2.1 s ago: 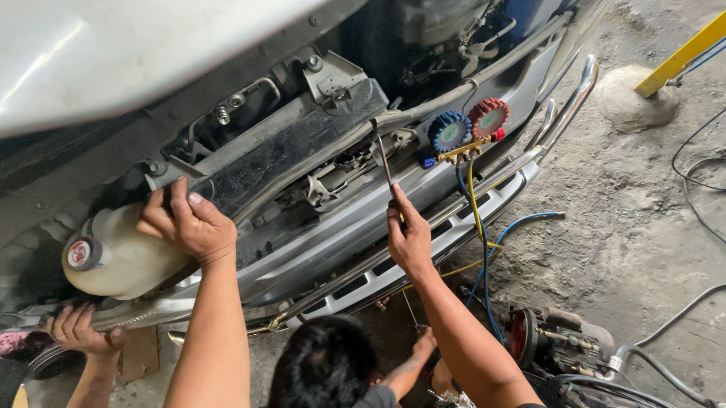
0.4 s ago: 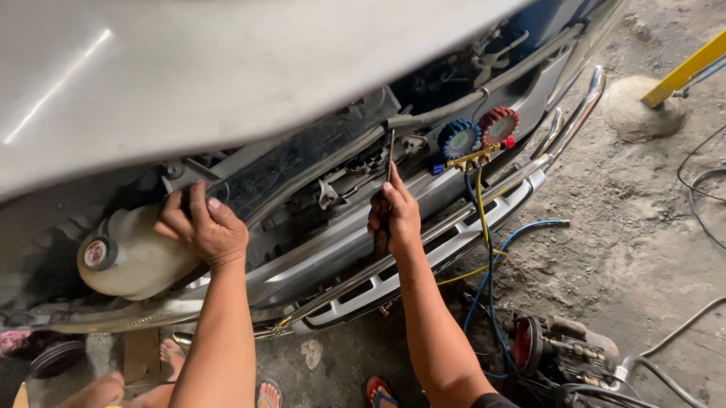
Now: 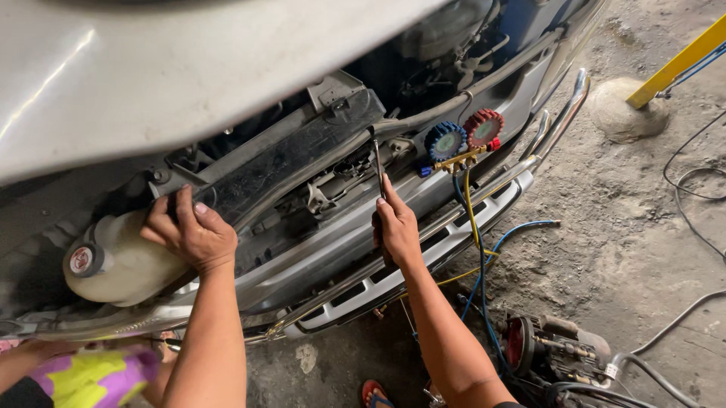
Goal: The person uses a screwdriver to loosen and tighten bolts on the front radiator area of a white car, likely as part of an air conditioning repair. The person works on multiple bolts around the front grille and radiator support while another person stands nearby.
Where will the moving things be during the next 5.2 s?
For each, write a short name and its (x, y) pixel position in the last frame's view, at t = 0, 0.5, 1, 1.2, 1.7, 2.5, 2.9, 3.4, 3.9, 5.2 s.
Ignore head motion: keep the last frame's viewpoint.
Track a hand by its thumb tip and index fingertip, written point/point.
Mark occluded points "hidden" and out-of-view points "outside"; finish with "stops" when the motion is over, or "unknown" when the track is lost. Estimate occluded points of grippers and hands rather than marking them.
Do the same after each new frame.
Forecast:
long screwdriver with dark handle: (382, 195) (383, 193) (377, 193) (368, 194) (372, 185) (392, 190) (416, 156) (415, 158) (417, 152) (424, 142)
left hand: (196, 203)/(190, 186) (195, 204)/(190, 186) (196, 204)/(189, 185) (197, 205)/(189, 187) (197, 205)/(191, 187) (197, 204)/(190, 187) (196, 203)/(188, 185) (201, 203)/(190, 185) (298, 226)/(299, 218) (387, 142)/(382, 139)
right hand: (382, 202)/(387, 175) (382, 201)/(386, 174) (377, 199)/(378, 174) (367, 202)/(372, 177) (364, 196)/(381, 168) (389, 216)/(393, 190) (438, 180)/(424, 156) (435, 184)/(420, 157) (446, 176)/(428, 155) (455, 157)/(432, 138)

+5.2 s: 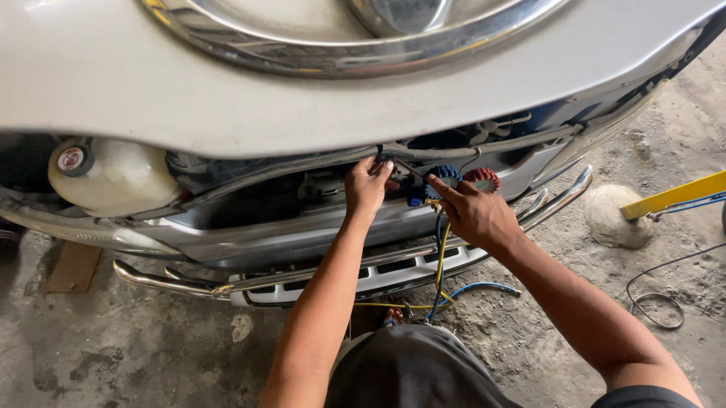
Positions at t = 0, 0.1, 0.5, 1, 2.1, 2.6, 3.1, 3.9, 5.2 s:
long screwdriver with dark handle: (422, 177) (422, 177) (421, 176) (424, 169) hidden hidden hidden (399, 174) (423, 172)
left hand: (391, 162)/(388, 158) (391, 162)/(387, 157) (391, 164)/(383, 156) (395, 165)/(391, 162) (388, 163)/(381, 153) (392, 168)/(387, 158) (392, 168)/(387, 161) (376, 159)/(365, 159) (386, 168)/(380, 155)
right hand: (443, 201)/(430, 177) (443, 202)/(430, 177) (441, 202)/(428, 176) (443, 190)/(423, 162) (459, 149)/(451, 142) (463, 133)/(430, 139) (444, 133)/(434, 108) (401, 172)/(406, 171) (437, 178)/(445, 179)

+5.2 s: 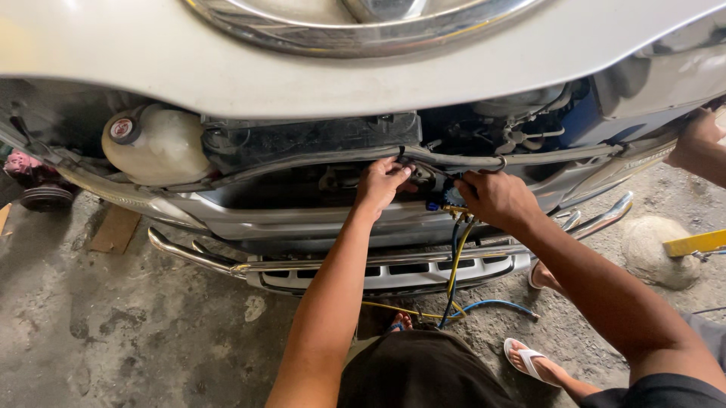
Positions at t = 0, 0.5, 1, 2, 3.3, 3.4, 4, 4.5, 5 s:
long screwdriver with dark handle: (445, 177) (442, 174) (443, 174) (441, 166) (434, 169) (425, 170) (447, 187) (446, 177) (448, 167)
right hand: (458, 184)/(467, 186) (457, 185)/(464, 188) (459, 185)/(466, 186) (457, 176)/(459, 164) (439, 173)/(435, 179) (426, 171)/(436, 175) (468, 218)/(464, 187) (464, 202)/(453, 174) (474, 188)/(457, 167)

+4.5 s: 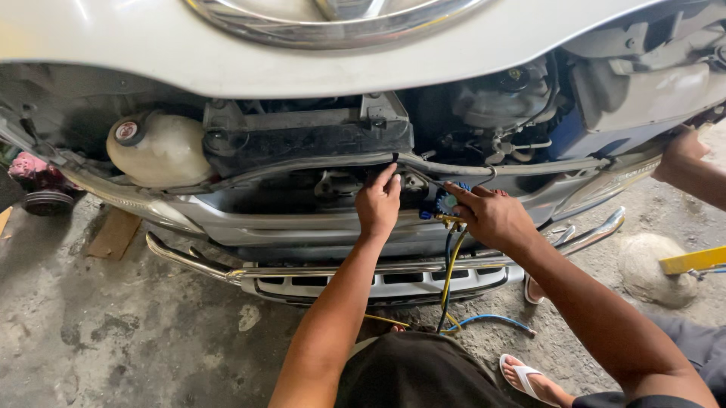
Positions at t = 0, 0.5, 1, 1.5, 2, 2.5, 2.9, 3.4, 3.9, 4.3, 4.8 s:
long screwdriver with dark handle: (438, 185) (440, 176) (440, 167) (443, 168) (437, 189) (419, 203) (412, 198) (412, 202) (399, 211) (412, 200) (433, 190)
right hand: (454, 209)/(444, 182) (465, 196)/(449, 176) (465, 181)/(453, 165) (452, 178)/(448, 180) (448, 203)/(445, 188) (418, 215)/(422, 201) (411, 213)/(413, 197) (414, 208)/(408, 201) (400, 212)/(398, 225) (407, 212)/(414, 197) (442, 205)/(438, 186)

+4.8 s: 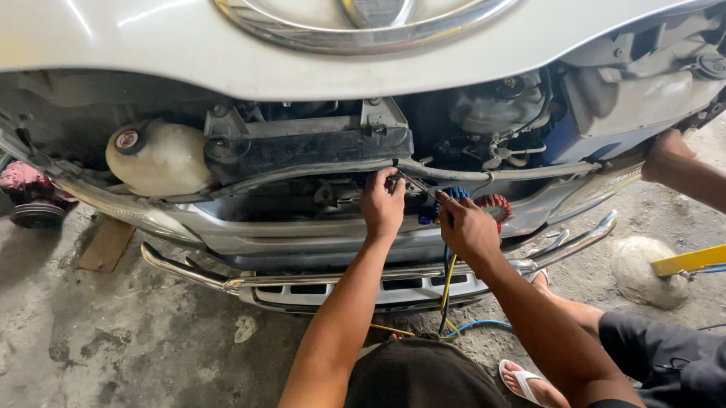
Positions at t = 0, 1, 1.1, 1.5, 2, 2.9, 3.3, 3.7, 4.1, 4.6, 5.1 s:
long screwdriver with dark handle: (432, 195) (442, 169) (441, 169) (441, 166) (438, 172) (433, 158) (460, 193) (460, 241) (456, 250) (410, 273) (353, 289)
left hand: (402, 179)/(393, 170) (399, 175)/(394, 169) (400, 176)/(394, 170) (401, 178)/(394, 174) (401, 178)/(396, 175) (405, 178)/(396, 173) (404, 197)/(395, 189) (312, 82)/(308, 79) (284, 10)/(278, 7) (206, 167)/(200, 158) (241, 203)/(224, 196)
right hand: (442, 210)/(437, 191) (467, 176)/(469, 179) (458, 174)/(448, 172) (457, 167)/(457, 162) (448, 169)/(450, 176) (445, 159)/(443, 150) (473, 205)/(470, 192) (466, 257)/(466, 246) (454, 262)/(452, 253) (407, 285)/(410, 281) (347, 301)/(358, 293)

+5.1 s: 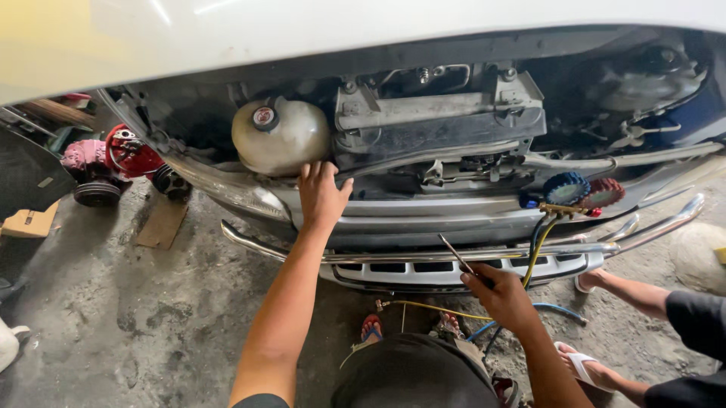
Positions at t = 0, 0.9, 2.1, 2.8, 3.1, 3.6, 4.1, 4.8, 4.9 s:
long screwdriver with dark handle: (466, 266) (473, 292) (399, 197) (396, 186) (400, 176) (400, 191) stops
left hand: (350, 181)/(336, 174) (417, 168)/(407, 124) (376, 193)/(359, 169) (376, 191)/(359, 168) (377, 187)/(355, 169) (380, 187)/(358, 166) (392, 190)/(376, 173) stops
right hand: (465, 279)/(468, 271) (467, 300)/(468, 295) (409, 209)/(404, 193) (411, 196)/(404, 185) (413, 194)/(402, 190) (402, 193)/(405, 199) (409, 204)/(402, 190) (414, 203)/(409, 185) (407, 204)/(402, 188)

